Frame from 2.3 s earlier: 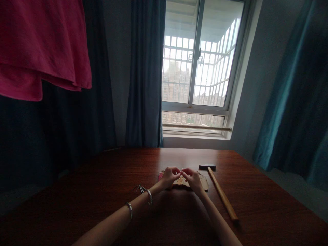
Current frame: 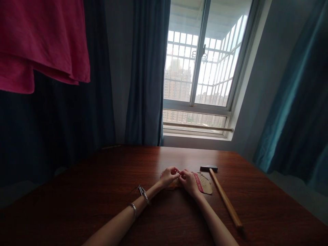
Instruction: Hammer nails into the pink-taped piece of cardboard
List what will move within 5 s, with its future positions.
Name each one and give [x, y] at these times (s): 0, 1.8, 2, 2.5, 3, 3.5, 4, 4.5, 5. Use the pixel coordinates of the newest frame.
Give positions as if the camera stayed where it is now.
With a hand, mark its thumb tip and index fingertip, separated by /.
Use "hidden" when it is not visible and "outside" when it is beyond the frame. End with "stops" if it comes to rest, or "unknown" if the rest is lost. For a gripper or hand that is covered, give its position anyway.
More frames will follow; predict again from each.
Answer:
wooden-handled hammer: [222, 192] [217, 186] [211, 183] [196, 189] [194, 189] stops
right hand: [181, 176]/[179, 177] [215, 184]/[214, 187] [209, 181]/[208, 177] [198, 189]/[196, 180] [195, 188]/[193, 180] [195, 188]/[193, 180] [194, 189]/[192, 181] stops

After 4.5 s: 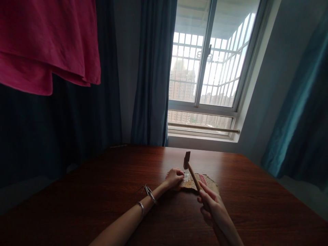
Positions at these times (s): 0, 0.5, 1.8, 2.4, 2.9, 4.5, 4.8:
right hand: [200, 189]/[198, 181] [199, 189]/[197, 182] [198, 191]/[196, 184] [198, 190]/[196, 184] [200, 190]/[197, 183] [192, 193]/[192, 181] [192, 195]/[192, 182]

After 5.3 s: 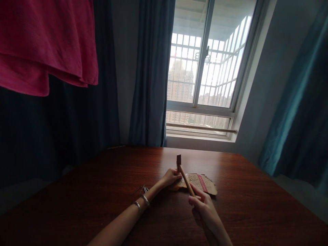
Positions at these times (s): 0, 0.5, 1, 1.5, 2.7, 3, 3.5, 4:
wooden-handled hammer: [192, 193] [195, 191] [223, 190] [226, 193] [231, 198] stops
left hand: [183, 176]/[180, 180] [182, 176]/[181, 180] [182, 179]/[182, 180] [182, 182]/[182, 180] [182, 181]/[183, 177] [180, 172]/[180, 169] [148, 176]/[147, 177] [134, 192]/[134, 191]
right hand: [190, 195]/[189, 183] [194, 193]/[193, 181] [221, 192]/[221, 183] [226, 194]/[225, 189] [193, 176]/[191, 176] [193, 178]/[190, 178] stops

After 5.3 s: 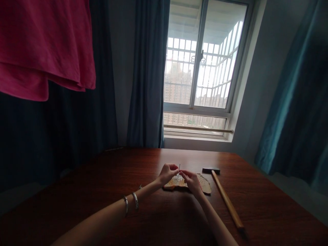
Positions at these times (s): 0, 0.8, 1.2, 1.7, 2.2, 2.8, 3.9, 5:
left hand: [180, 170]/[179, 172] [174, 161]/[173, 162] [168, 167]/[168, 164] [175, 173]/[176, 165] [175, 174]/[178, 167] [178, 174]/[179, 168] [182, 175]/[181, 174] [181, 175]/[180, 174]
right hand: [181, 173]/[178, 171] [184, 171]/[183, 170] [184, 171]/[184, 171] [182, 174]/[180, 175] [182, 175]/[180, 175] [182, 176]/[180, 177] [198, 171]/[196, 168] unknown

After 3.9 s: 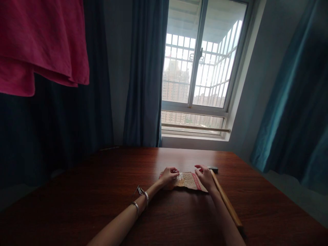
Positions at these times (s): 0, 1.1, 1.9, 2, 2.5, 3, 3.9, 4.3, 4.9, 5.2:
wooden-handled hammer: [224, 195] hidden [193, 188] [193, 188] [191, 191] stops

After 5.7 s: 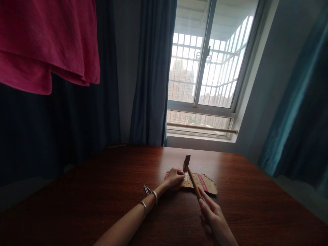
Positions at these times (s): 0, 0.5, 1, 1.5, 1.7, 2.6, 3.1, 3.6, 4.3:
wooden-handled hammer: [198, 193] [199, 192] [198, 194] [198, 193] [198, 194] [226, 197] [233, 200] stops
right hand: [201, 198]/[200, 190] [201, 197]/[200, 189] [200, 197]/[199, 189] [200, 197]/[199, 188] [200, 198]/[199, 189] [225, 202]/[224, 190] [234, 206]/[235, 200] [235, 205]/[236, 209] [231, 190]/[234, 195]

